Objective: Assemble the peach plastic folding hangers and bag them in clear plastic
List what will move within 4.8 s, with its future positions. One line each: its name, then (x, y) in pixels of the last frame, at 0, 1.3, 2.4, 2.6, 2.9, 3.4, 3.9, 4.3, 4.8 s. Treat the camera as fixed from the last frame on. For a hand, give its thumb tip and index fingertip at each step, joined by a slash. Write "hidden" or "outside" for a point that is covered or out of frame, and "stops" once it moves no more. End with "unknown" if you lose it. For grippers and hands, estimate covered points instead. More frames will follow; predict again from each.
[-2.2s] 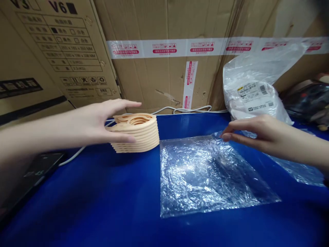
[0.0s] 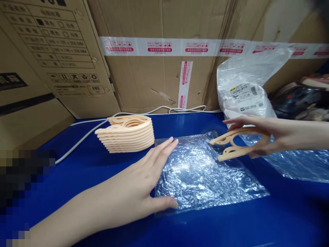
peach folding hanger: (241, 142) (182, 150) stops
peach folding hanger: (127, 123) (127, 123) (130, 123) (154, 137) (184, 166) (183, 162) (185, 162) (194, 162) (241, 148)
left hand: (178, 201)/(177, 141) (178, 202)/(182, 159) (133, 133)/(132, 108) (158, 155)/(154, 117) (189, 192)/(183, 142) (183, 188)/(181, 141) (185, 185)/(180, 143) (193, 207)/(183, 134) unknown
right hand: (237, 134)/(224, 118) (200, 151)/(193, 126) (210, 136)/(203, 121) (206, 152)/(198, 125) (201, 160)/(188, 133) (201, 153)/(187, 133) (199, 188)/(189, 136) (206, 182)/(191, 130) (251, 159)/(231, 125)

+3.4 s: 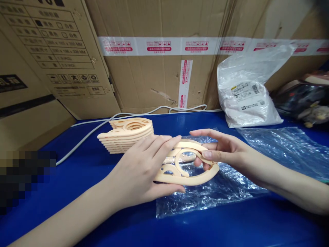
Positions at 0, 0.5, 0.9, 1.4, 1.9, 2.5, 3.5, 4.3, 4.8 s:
clear plastic bag: (203, 178) (203, 178) (203, 178) (203, 175) (202, 173) (198, 174) (200, 173) stops
peach folding hanger: (184, 163) (186, 163) (195, 162) (243, 148) (220, 174) (189, 180) stops
left hand: (184, 188)/(181, 140) (186, 186)/(181, 143) (194, 209)/(183, 134) unknown
right hand: (202, 153)/(188, 132) (201, 189)/(189, 136) (208, 182)/(192, 130) (253, 158)/(232, 124) (248, 181)/(222, 143) (218, 175)/(200, 144) (212, 140)/(207, 123) (216, 159)/(204, 128) (224, 163)/(206, 132)

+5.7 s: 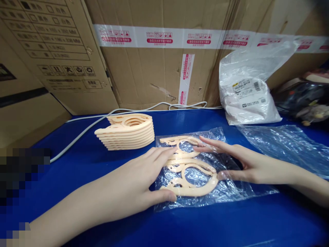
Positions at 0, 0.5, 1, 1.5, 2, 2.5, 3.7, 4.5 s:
peach folding hanger: (126, 123) (126, 123) (127, 122) (147, 126) (186, 162) (236, 129) (200, 150) (182, 148)
left hand: (176, 195)/(177, 152) (157, 147)/(159, 112) (133, 128)/(130, 113) (153, 139)/(147, 106) (191, 186)/(183, 141) (182, 172)/(180, 142) (155, 158)/(156, 164) (154, 159)/(156, 165)
right hand: (219, 176)/(200, 137) (228, 138)/(215, 123) (224, 135)/(214, 128) (224, 141)/(214, 121) (193, 190)/(177, 139) (240, 139)/(229, 106) (216, 161)/(207, 129) (201, 151)/(192, 123)

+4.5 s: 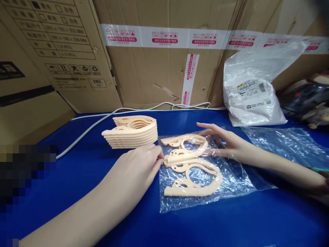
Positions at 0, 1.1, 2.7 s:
clear plastic bag: (206, 172) (207, 165) (208, 168)
left hand: (158, 159)/(160, 165) (163, 155)/(162, 160) (163, 138)/(165, 140)
right hand: (206, 152)/(196, 124) (204, 155)/(196, 128) (206, 153)/(198, 134)

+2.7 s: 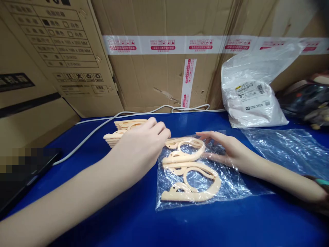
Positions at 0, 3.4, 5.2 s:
left hand: (161, 141)/(163, 143) (166, 113)/(170, 118) unknown

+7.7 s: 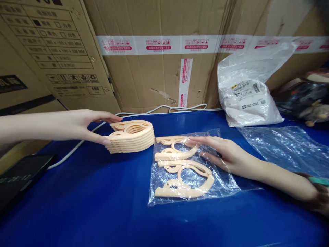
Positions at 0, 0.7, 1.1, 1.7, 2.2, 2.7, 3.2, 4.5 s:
peach folding hanger: (130, 128) (153, 131) (187, 148) (196, 157) (236, 136) (224, 167) (208, 175) (183, 176)
left hand: (114, 137)/(119, 119) (147, 144)/(151, 116) (174, 167)/(178, 132) (178, 170)/(184, 137) (174, 191)/(182, 142) (152, 187)/(173, 159) (157, 194)/(142, 198) (146, 182)/(145, 184)
right hand: (204, 153)/(188, 140) (218, 131)/(209, 115) (213, 143)/(204, 128) (207, 179)/(192, 141) (239, 154)/(225, 120) (237, 180)/(213, 143) (233, 183)/(211, 147) (208, 185)/(191, 155)

